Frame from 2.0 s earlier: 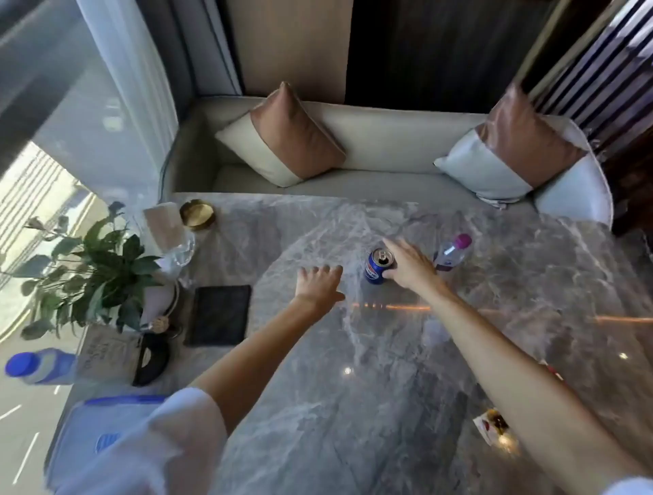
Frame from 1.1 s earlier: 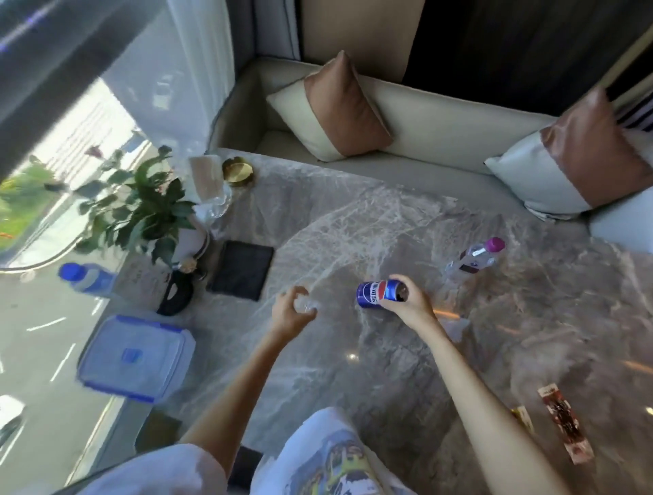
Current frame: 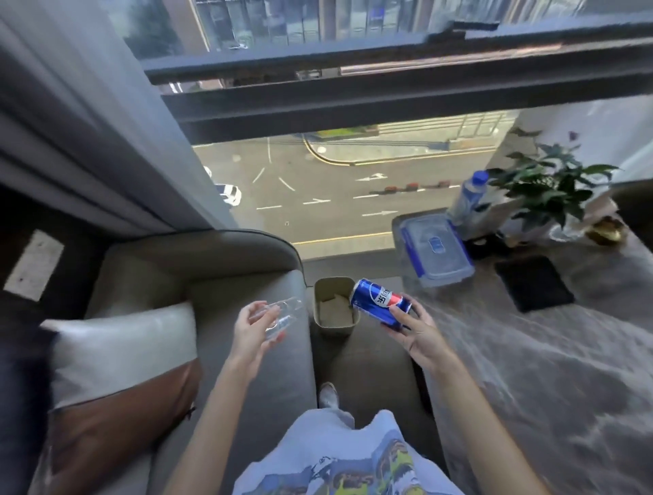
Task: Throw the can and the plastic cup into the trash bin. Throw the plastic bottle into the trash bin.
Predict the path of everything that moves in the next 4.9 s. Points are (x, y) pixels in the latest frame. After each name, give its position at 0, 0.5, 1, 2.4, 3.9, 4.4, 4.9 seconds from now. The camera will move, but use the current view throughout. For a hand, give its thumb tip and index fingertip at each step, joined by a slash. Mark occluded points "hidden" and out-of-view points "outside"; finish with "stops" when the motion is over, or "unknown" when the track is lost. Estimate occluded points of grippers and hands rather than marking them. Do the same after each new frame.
blue Pepsi can: (381, 303) (357, 269) (355, 294) (330, 322) stops
clear plastic cup: (282, 315) (266, 271) (317, 286) hidden hidden hidden hidden
left hand: (278, 310)/(269, 305) (262, 263)/(256, 260) (320, 285)/(312, 283) (323, 304)/(319, 291) (538, 304)/(531, 288) (646, 390)/(646, 380) outside
right hand: (392, 311)/(397, 297) (358, 267)/(371, 257) (350, 291)/(360, 282) (339, 307)/(344, 291) (593, 363)/(606, 359) outside outside

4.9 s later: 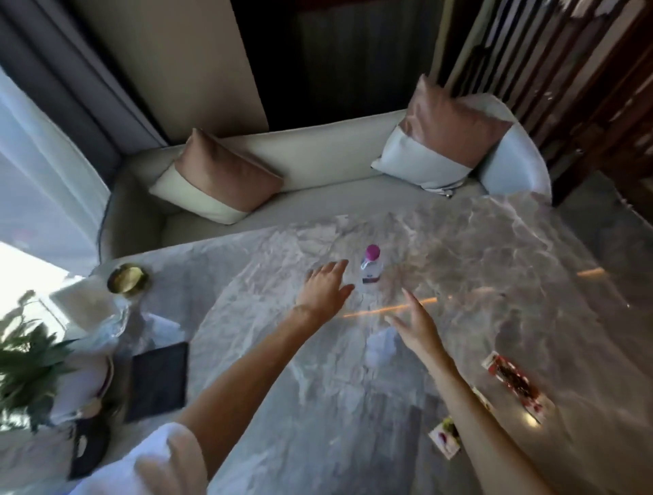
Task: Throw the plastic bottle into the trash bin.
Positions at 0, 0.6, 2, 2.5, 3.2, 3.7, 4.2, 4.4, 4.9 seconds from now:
clear bottle with purple cap: (370, 266) (367, 278) outside outside outside outside outside outside outside
left hand: (351, 284)/(345, 259) (355, 261)/(355, 256) outside outside outside outside outside outside outside
right hand: (387, 319)/(404, 292) (374, 293)/(375, 270) outside outside outside outside outside outside outside

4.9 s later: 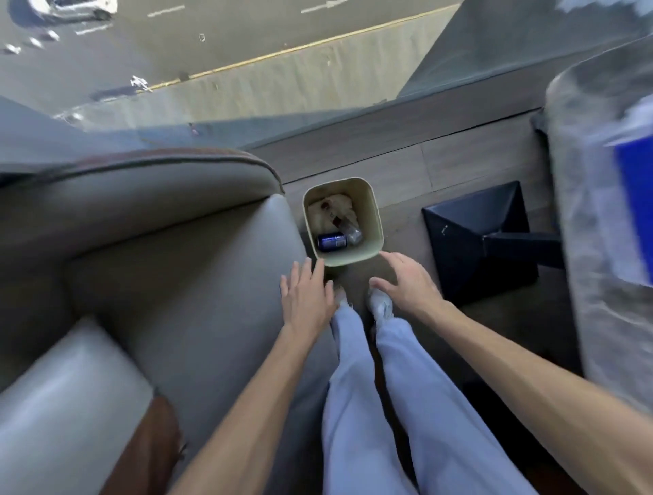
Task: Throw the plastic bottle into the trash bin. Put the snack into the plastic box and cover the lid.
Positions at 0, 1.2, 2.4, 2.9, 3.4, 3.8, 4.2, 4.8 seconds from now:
clear plastic box with blue latches: (627, 199) (627, 199) (627, 199) (627, 199) (627, 199) (627, 199) (627, 199) outside
clear box lid with blue label: (635, 194) (635, 194) (635, 194) (635, 194) (635, 194) (635, 194) (635, 194) outside
left hand: (328, 280)/(319, 257) outside outside outside outside outside outside outside
right hand: (371, 278)/(382, 250) outside outside outside outside outside outside outside

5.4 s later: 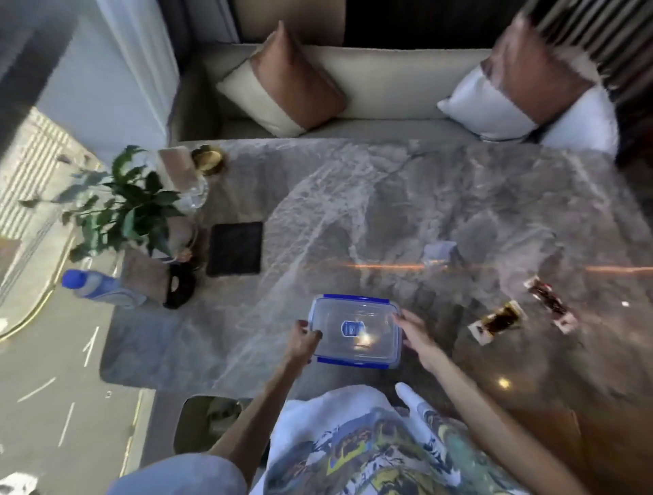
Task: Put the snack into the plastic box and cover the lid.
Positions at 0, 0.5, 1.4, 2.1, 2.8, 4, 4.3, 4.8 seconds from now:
clear plastic box with blue latches: (354, 333) (407, 338) (388, 350) (405, 339) (365, 323) (358, 329) stops
clear box lid with blue label: (354, 329) (407, 332) (393, 342) (410, 331) (450, 330) (426, 334) (427, 334) (424, 329)
left hand: (319, 335)/(312, 330) (383, 332)/(373, 324) (357, 368)/(360, 363) (372, 323)/(376, 332) (351, 346)/(341, 339) (352, 351)/(322, 325) (350, 351)/(324, 327) (391, 332)/(376, 300)
right hand: (393, 317)/(388, 313) (447, 337)/(441, 338) (434, 340)/(425, 343) (437, 330)/(436, 315) (478, 338)/(483, 329) (428, 367)/(427, 334) (431, 368)/(427, 335) (490, 346)/(488, 326)

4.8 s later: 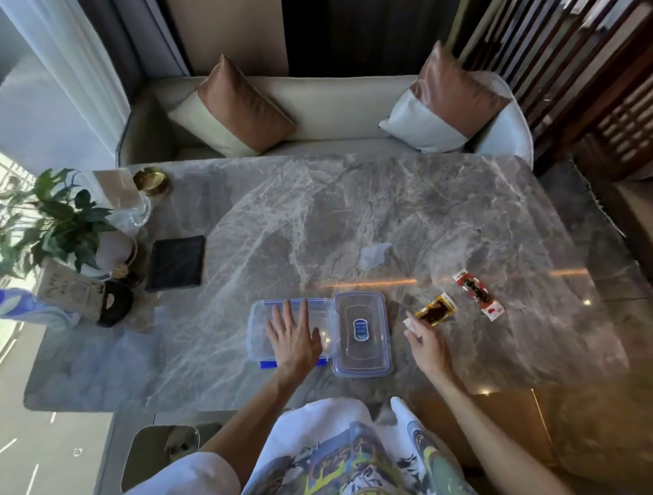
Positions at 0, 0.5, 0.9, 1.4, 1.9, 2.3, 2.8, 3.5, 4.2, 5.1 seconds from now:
yellow snack packet: (433, 312) (430, 314) (426, 315) (460, 300) (469, 314) (458, 321) (449, 326) (453, 339) (333, 335) (302, 336)
red snack packet: (479, 294) (479, 294) (479, 294) (479, 294) (479, 294) (477, 297) (474, 316) hidden hidden hidden
left hand: (315, 328)/(301, 298) (413, 313)/(406, 311) (424, 320)/(411, 322) (460, 289)/(465, 287) (485, 277)/(483, 257) (474, 290)/(472, 272) (462, 309)/(460, 306) (460, 337)/(460, 342) (315, 327)/(316, 333) (269, 328)/(266, 327)
right hand: (408, 333)/(408, 315) (470, 299)/(463, 300) (464, 305)/(460, 303) (497, 303)/(504, 299) (509, 317)/(503, 320) (503, 318)/(501, 320) (496, 316)/(502, 312) (506, 329)/(494, 314) (375, 331)/(368, 321) (313, 338)/(309, 325)

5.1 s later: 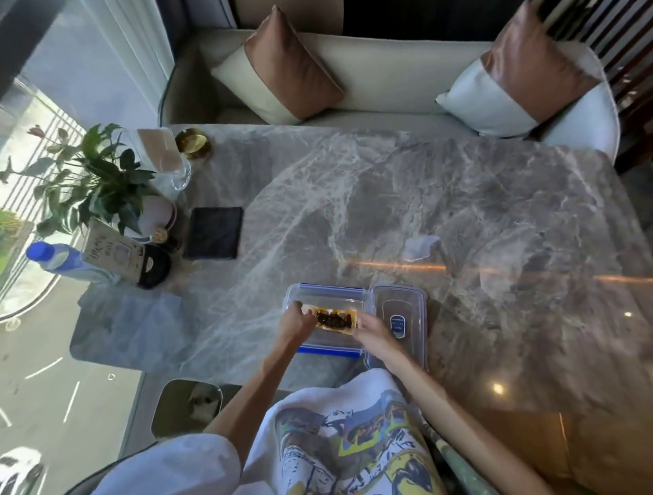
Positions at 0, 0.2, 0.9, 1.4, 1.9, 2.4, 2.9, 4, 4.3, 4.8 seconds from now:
clear box lid with blue label: (398, 326) (398, 326) (432, 313) (330, 300) (330, 314) stops
left hand: (307, 315)/(303, 312) (341, 297)/(350, 287) (410, 285)/(409, 268) (291, 303)/(284, 304) (290, 318)/(282, 318) (291, 319)/(282, 314) (291, 320)/(283, 299) (325, 288)/(339, 278) (322, 293)/(336, 272) (312, 370)/(311, 313)
right hand: (352, 332)/(348, 317) (403, 345)/(396, 345) (451, 358)/(465, 347) (370, 313)/(377, 289) (366, 325)/(376, 303) (365, 323)/(377, 302) (356, 317)/(360, 284) (337, 330)/(340, 294) (336, 329)/(338, 293) (355, 332)/(354, 343)

